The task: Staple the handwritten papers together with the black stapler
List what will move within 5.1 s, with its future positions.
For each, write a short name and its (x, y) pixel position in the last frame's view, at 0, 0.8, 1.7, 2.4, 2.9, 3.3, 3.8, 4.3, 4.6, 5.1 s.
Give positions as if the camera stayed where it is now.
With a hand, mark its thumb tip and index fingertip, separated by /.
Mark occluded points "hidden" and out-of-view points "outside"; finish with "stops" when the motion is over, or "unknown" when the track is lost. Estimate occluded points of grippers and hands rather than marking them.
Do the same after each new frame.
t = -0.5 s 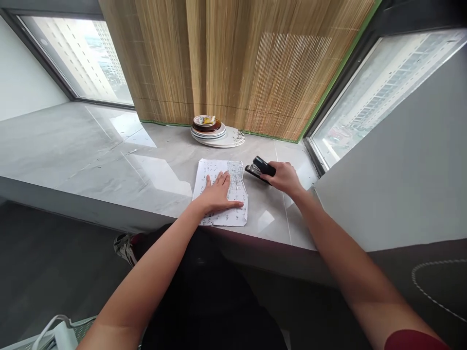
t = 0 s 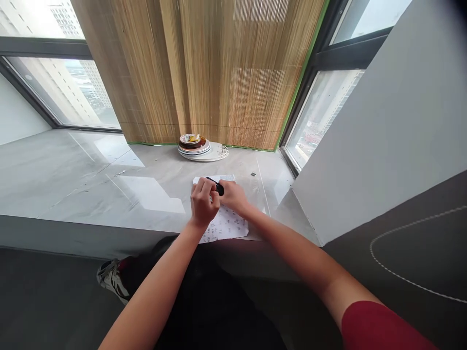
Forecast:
black stapler: (217, 188) (224, 189) (224, 189) (227, 195) (224, 199) (220, 197) (220, 189) (221, 185) (226, 192) (228, 195)
left hand: (211, 193)/(215, 194) (223, 195)/(228, 200) (210, 191)/(215, 195) (201, 194)/(204, 188) (196, 189)/(202, 187) (192, 185)/(201, 187) (187, 181)/(194, 177) (194, 182)/(199, 181) (197, 176)/(203, 179) (224, 187)/(222, 176)
right hand: (216, 194)/(221, 193) (225, 180)/(222, 173) (220, 179)/(217, 173) (237, 196)/(233, 189) (237, 187)/(236, 194) (228, 189)/(227, 182) (229, 189)/(221, 185) (230, 187)/(225, 182) (227, 194)/(228, 187) (223, 192)/(221, 183)

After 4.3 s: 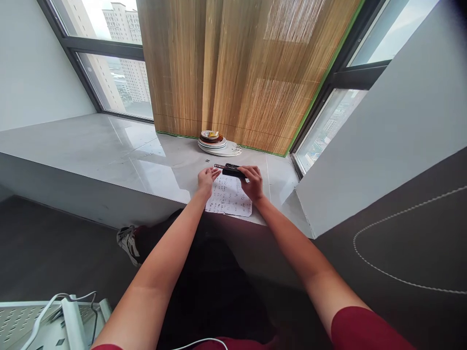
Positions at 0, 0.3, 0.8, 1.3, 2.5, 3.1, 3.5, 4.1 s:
black stapler: (233, 171) (235, 180) (238, 180) (237, 179) (233, 179) stops
left hand: (210, 167)/(214, 167) (214, 161)/(218, 165) (235, 173)/(235, 164) (229, 164)/(227, 161) (216, 167)/(218, 163) (220, 180)/(223, 179) (219, 180)/(223, 180) (220, 173)/(224, 173)
right hand: (240, 176)/(236, 171) (236, 182)/(237, 178) (233, 178)/(232, 170) (239, 168)/(235, 164) (231, 179)/(230, 169) (230, 181)/(227, 173) stops

